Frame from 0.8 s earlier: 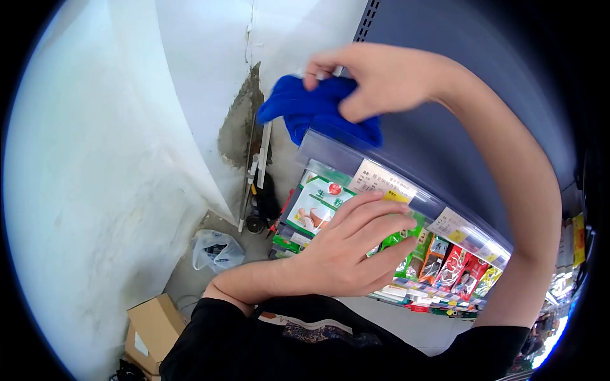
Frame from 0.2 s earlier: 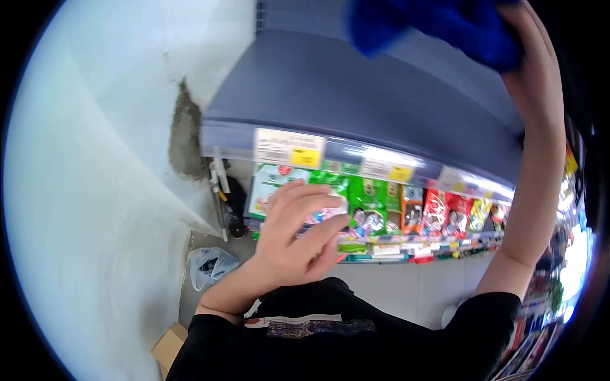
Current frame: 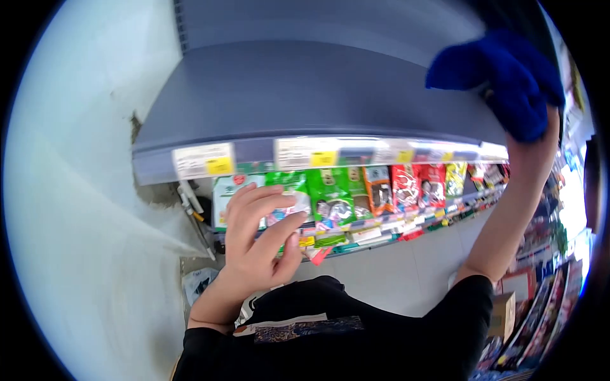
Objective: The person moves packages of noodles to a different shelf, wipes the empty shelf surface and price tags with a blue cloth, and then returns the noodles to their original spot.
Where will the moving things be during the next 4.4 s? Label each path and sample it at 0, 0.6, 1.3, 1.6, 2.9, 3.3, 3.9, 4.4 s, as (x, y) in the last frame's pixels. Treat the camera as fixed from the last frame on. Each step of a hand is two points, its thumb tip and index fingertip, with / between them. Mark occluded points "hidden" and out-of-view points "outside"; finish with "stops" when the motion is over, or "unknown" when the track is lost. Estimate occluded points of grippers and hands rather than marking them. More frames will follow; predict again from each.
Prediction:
blue cloth: (505, 78) (515, 182) (495, 163) (481, 160) (427, 157) (285, 164) (108, 252) (255, 170)
left hand: (291, 234)/(303, 218) (434, 237)/(444, 226) (437, 232)/(445, 224) (432, 237)/(440, 229) (353, 250)/(366, 245) (290, 271)/(302, 265) (182, 335)/(186, 333) (192, 315)/(201, 314)
right hand: (546, 110)/(533, 79) (520, 189)/(524, 182) (492, 171)/(502, 157) (476, 171)/(487, 154) (433, 170)/(439, 146) (298, 186)/(291, 157) (116, 237)/(106, 231) (268, 183)/(253, 155)

